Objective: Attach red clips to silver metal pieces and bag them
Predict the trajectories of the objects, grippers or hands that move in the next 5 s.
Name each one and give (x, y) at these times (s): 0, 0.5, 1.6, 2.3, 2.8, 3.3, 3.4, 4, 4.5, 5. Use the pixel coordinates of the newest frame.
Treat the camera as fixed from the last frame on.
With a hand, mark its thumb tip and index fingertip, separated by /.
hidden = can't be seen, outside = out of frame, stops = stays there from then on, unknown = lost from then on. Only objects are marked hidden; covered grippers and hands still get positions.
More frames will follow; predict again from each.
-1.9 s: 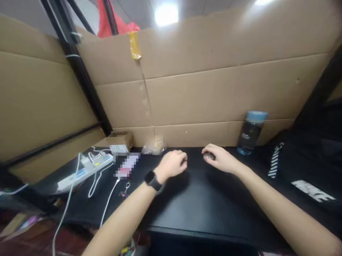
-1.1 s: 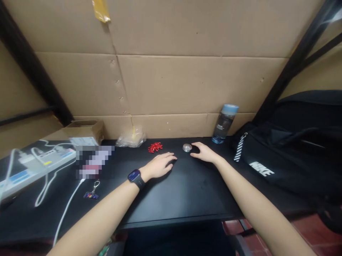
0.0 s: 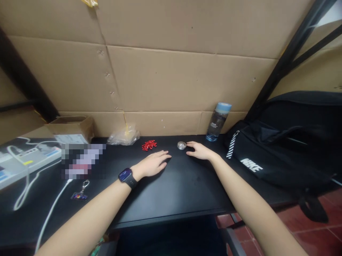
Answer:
round silver metal piece: (181, 145) (181, 145) (181, 145) (170, 158) (172, 158) (172, 160) (172, 161) (171, 157) (170, 161) (170, 162)
small red clip: hidden hidden hidden hidden hidden (160, 152) (161, 154) (161, 155) (166, 158) (169, 159)
left hand: (166, 164)/(171, 157) (166, 164)/(171, 157) (166, 164)/(171, 157) (146, 148)/(148, 145) (146, 145)/(147, 146) (156, 155)/(158, 155) (160, 157)/(158, 157) (161, 155)/(162, 156) (165, 159)/(167, 160) (170, 162)/(167, 158)
right hand: (187, 153)/(184, 146) (185, 151)/(183, 141) (183, 149)/(182, 140) (172, 164)/(168, 152) (173, 165)/(170, 155) (173, 167)/(170, 156) (173, 167)/(170, 157) (173, 164)/(169, 154) (173, 167)/(173, 161) (169, 162)/(170, 159)

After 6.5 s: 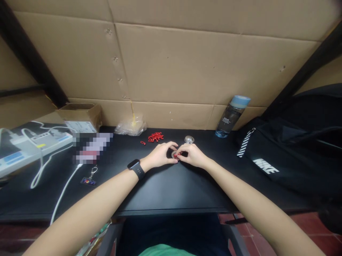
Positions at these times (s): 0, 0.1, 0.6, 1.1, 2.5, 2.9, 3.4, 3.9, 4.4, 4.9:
left hand: (178, 162)/(179, 147) (178, 162)/(179, 147) (178, 162)/(179, 146) (178, 162)/(177, 144) stops
right hand: (178, 156)/(175, 157) (178, 156)/(176, 158) (178, 156)/(176, 155) (177, 155)/(177, 154) (177, 156)/(176, 156) (177, 154)/(176, 155) (179, 156)/(177, 156) (180, 156)/(178, 155) (181, 161)/(175, 148) (179, 159)/(175, 146)

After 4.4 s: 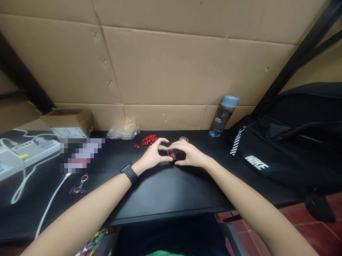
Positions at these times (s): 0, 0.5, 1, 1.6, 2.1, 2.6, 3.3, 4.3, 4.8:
round silver metal piece: (172, 153) (172, 153) (173, 153) (175, 152) (165, 155) (165, 156) (168, 154) (169, 145) (169, 145)
small red clip: (172, 154) (172, 152) (172, 153) (172, 152) (165, 152) (164, 152) (168, 151) (170, 143) (170, 143)
left hand: (173, 161)/(169, 144) (172, 161)/(169, 146) (171, 153)/(170, 149) (170, 151)/(166, 144) (165, 150)/(164, 143) (165, 151)/(165, 144) (162, 162)/(169, 158) (167, 157)/(170, 147) (167, 157)/(170, 147)
right hand: (176, 163)/(169, 150) (173, 161)/(169, 148) (172, 161)/(171, 148) (173, 161)/(174, 151) (174, 159)/(172, 154) (181, 148)/(180, 144) (187, 144)/(185, 141) (184, 143)/(182, 137) (185, 142)/(179, 140)

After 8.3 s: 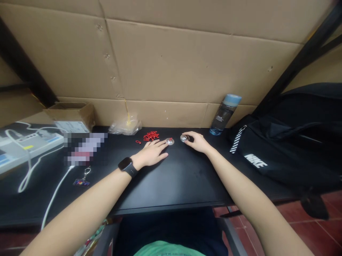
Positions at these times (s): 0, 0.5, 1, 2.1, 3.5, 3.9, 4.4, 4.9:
round silver metal piece: (184, 138) (184, 138) (184, 138) (186, 135) (179, 148) stops
small red clip: (138, 142) (138, 142) (138, 142) (138, 142) (141, 141) (151, 143) (154, 143) (154, 142)
left hand: (168, 155)/(170, 143) (167, 152)/(168, 143) (167, 153)/(170, 144) (166, 150)/(168, 146) (139, 144)/(142, 141) (150, 143)/(151, 144) (154, 143)/(155, 144) (154, 143)/(156, 145)
right hand: (185, 141)/(182, 135) (187, 142)/(183, 136) (186, 140)/(182, 137) (189, 133)/(188, 131) (185, 154)/(174, 147) (183, 153)/(175, 147) stops

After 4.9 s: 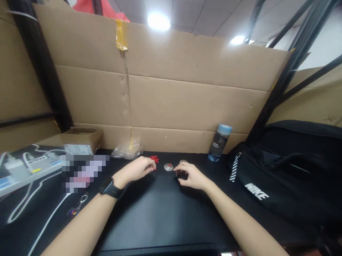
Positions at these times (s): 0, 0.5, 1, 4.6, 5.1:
small red clip: (154, 169) (154, 172) (154, 175) (159, 183) (159, 183)

